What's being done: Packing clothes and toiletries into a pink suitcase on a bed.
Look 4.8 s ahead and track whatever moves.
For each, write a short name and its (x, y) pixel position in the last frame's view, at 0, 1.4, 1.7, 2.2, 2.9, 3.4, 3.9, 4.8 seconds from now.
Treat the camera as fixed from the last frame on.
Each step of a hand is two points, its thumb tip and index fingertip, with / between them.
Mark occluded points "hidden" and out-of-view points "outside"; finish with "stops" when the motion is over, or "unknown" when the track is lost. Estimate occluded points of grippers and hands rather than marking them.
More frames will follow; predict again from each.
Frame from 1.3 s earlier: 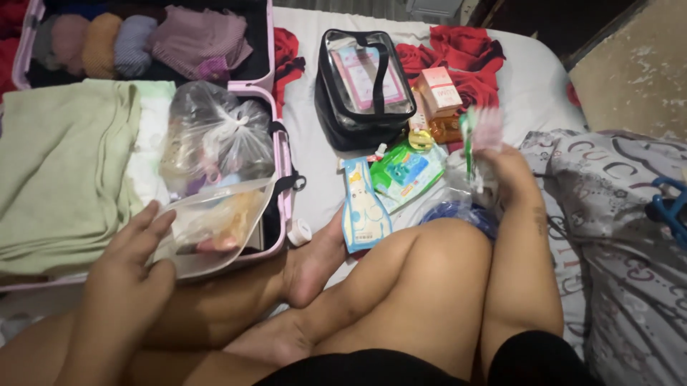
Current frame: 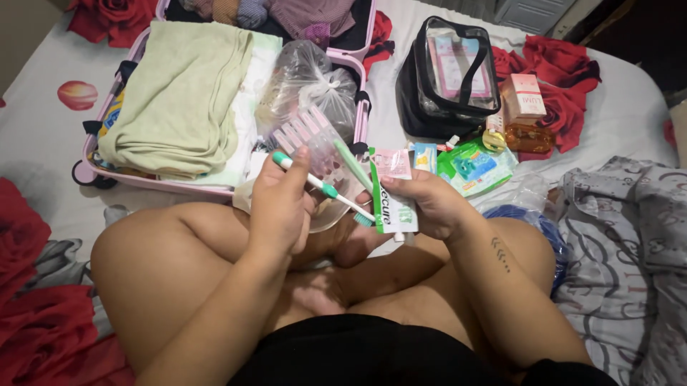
translucent zip pouch: (306, 204) (319, 203) (316, 204) (319, 204) (317, 186) (325, 181) (332, 166) (304, 162)
pair of green and white toothbrushes: (331, 177) (316, 190) (307, 179) (393, 189) (360, 217) (311, 198) (309, 183) (286, 159)
white and green sachet with clear pink-striped packet: (391, 190) (399, 235) stops
left hand: (301, 149)/(308, 143) (279, 145)/(262, 128) (271, 142)/(249, 128) (302, 216)/(300, 170) (275, 169)/(278, 156) (285, 193)/(298, 159) (280, 201)/(298, 171) (250, 168)/(269, 153)
right hand: (388, 179)/(366, 180) (402, 183)/(387, 183) (365, 205)/(357, 183) (426, 213)/(421, 222) (389, 226)/(375, 236) (337, 202)/(319, 215) (304, 164)/(297, 166) (367, 136)/(356, 126)

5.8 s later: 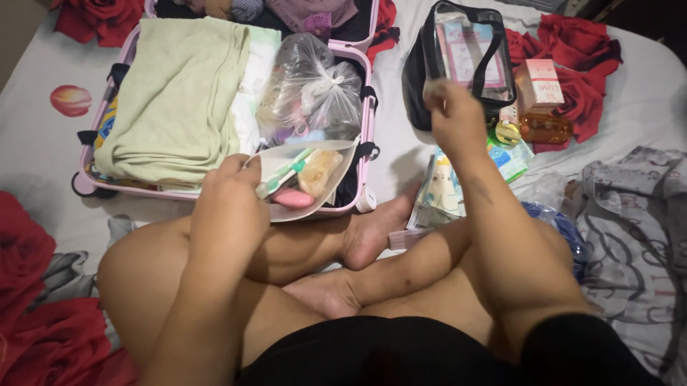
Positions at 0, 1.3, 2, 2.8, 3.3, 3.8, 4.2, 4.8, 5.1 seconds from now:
translucent zip pouch: (301, 179) (296, 168) (281, 173) (283, 174) (285, 160) (333, 202) (307, 182) (269, 156) (334, 161)
blue cartoon-print packet: (442, 188) (442, 188) (495, 216) (469, 192) (455, 186) (492, 193) (492, 193) (428, 141) (423, 133)
green wet wipes pack: (509, 161) (509, 161) (580, 182) (522, 153) stops
small red and white tube: (433, 94) (294, 163) (294, 163) (294, 163) (294, 163) hidden hidden hidden hidden
flat blue and cream packet: hidden hidden hidden hidden (480, 155) (461, 133) stops
left hand: (248, 189)/(262, 160) (241, 165)/(238, 136) (260, 175)/(232, 142) (269, 197)/(227, 142) (253, 193)/(248, 183) (314, 231)/(323, 214) (242, 175)/(229, 160) (219, 165)/(181, 161) (317, 191)/(315, 180)
right hand: (434, 105)/(428, 97) (402, 142)/(398, 134) (529, 218)/(542, 212) (489, 195)/(500, 159) (477, 180)/(480, 160) (335, 227)/(335, 181) (420, 147)/(436, 136) (445, 177)/(451, 187) (395, 185)/(395, 153)

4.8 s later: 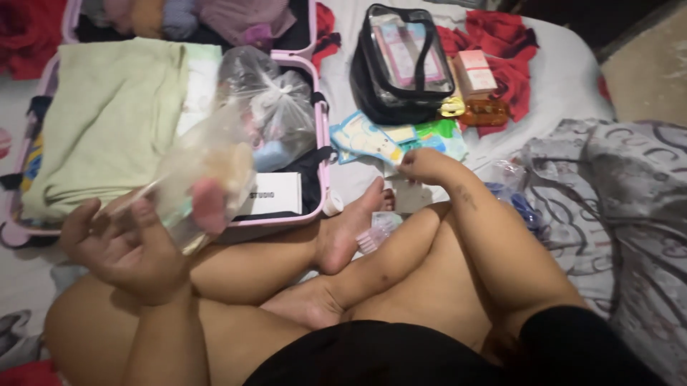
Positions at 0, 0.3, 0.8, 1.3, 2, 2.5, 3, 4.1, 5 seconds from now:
translucent zip pouch: (199, 182) (267, 177) (255, 250) (326, 244) (394, 172) (326, 161) (249, 185) (260, 172) (255, 165)
left hand: (144, 202)/(97, 206) (251, 210)/(243, 201) (126, 242)/(51, 245) (316, 220)/(313, 192) (330, 182)/(324, 166) (302, 205)/(301, 189) (203, 165)/(181, 159) (242, 155)/(241, 137) (222, 146)/(205, 131)
right hand: (390, 171)/(398, 179) (331, 190)/(324, 159) (349, 208)/(347, 205) (343, 203)/(341, 203) (494, 134)/(488, 134) (436, 119)/(419, 111) (276, 159)/(286, 173) (249, 160)/(261, 134) (253, 152)/(268, 133)

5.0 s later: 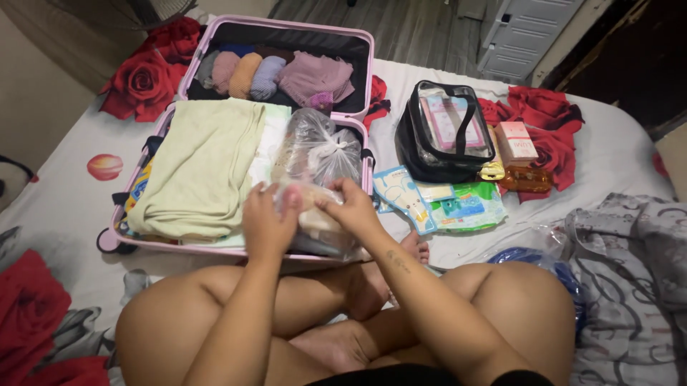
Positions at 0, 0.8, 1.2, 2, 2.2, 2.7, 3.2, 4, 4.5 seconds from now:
translucent zip pouch: (311, 214) (337, 157) (333, 152) (335, 153) (340, 163) stops
white and green sachet with clear pink-striped packet: (422, 280) (422, 280) (422, 280) (422, 280) (422, 280) (428, 240) (456, 224) (446, 249) (448, 262)
left hand: (294, 199)/(281, 185) (337, 131)/(340, 112) (335, 138)/(333, 124) (354, 154)/(341, 125) (386, 192)/(383, 165) (378, 250)/(377, 214) (376, 249)/(381, 225) (385, 254)/(380, 236) (392, 256)/(389, 254)
right hand: (317, 205)/(330, 189) (325, 166)/(344, 134) (335, 149)/(343, 129) (428, 234)/(431, 231) (442, 288)/(432, 276) (435, 247)/(434, 239) (460, 211)/(460, 209) (439, 222)/(441, 206) (474, 205)/(498, 190)

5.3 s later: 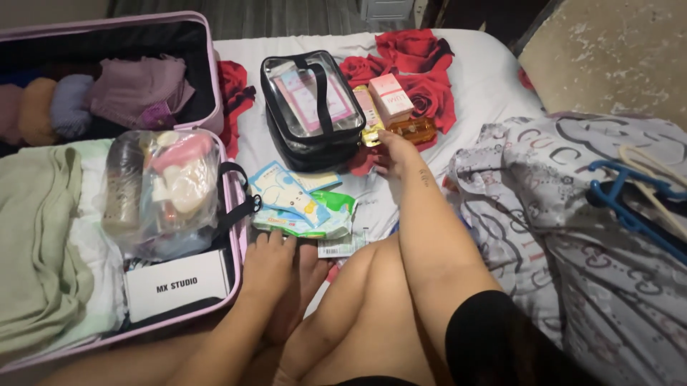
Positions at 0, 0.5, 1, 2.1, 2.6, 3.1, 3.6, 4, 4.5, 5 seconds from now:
gold and pink sachet: (370, 120) (401, 147) (300, 217) (220, 242) (219, 244) (222, 232) (230, 228) hidden hidden hidden
orange packet: hidden (366, 121) (366, 121) (372, 114) (368, 123) (370, 127) (372, 79) (169, 241) (134, 249) (144, 241)
left hand: (286, 255)/(289, 245) (332, 261)/(330, 237) (294, 217)/(296, 214) (216, 230)/(218, 232) (226, 262)/(216, 245) (226, 249)/(221, 234) (232, 248)/(213, 234) (226, 250)/(215, 255) (208, 279)/(204, 265) (133, 260)/(140, 243)
right hand: (379, 134)/(377, 134) (417, 117)/(415, 119) (305, 178)/(300, 172) (368, 140)/(370, 123) (367, 136)/(378, 126) (363, 137)/(383, 129) (368, 98)/(386, 79) (179, 244)/(175, 222) (154, 250)/(152, 243) (176, 247)/(167, 243)

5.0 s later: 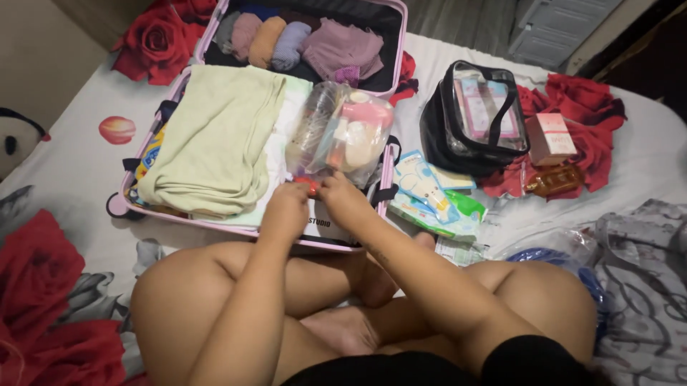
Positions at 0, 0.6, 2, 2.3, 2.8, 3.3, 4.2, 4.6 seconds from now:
amber bottle: (556, 180) (556, 180) (579, 177) (634, 143) (383, 203) (369, 214) (359, 235) (359, 236)
left hand: (301, 196)/(308, 186) (330, 208)/(330, 198) (343, 215)/(346, 208) (362, 225)/(353, 209) (358, 219)/(351, 220) (351, 223)/(345, 226) (348, 225)/(346, 225) (351, 220)/(351, 206)
right hand: (327, 200)/(321, 195) (334, 212)/(328, 195) (581, 169)/(606, 171) (673, 157)/(651, 149) (395, 175)/(396, 171) (367, 199)/(373, 186) (358, 218)/(366, 202) (357, 232)/(366, 190)

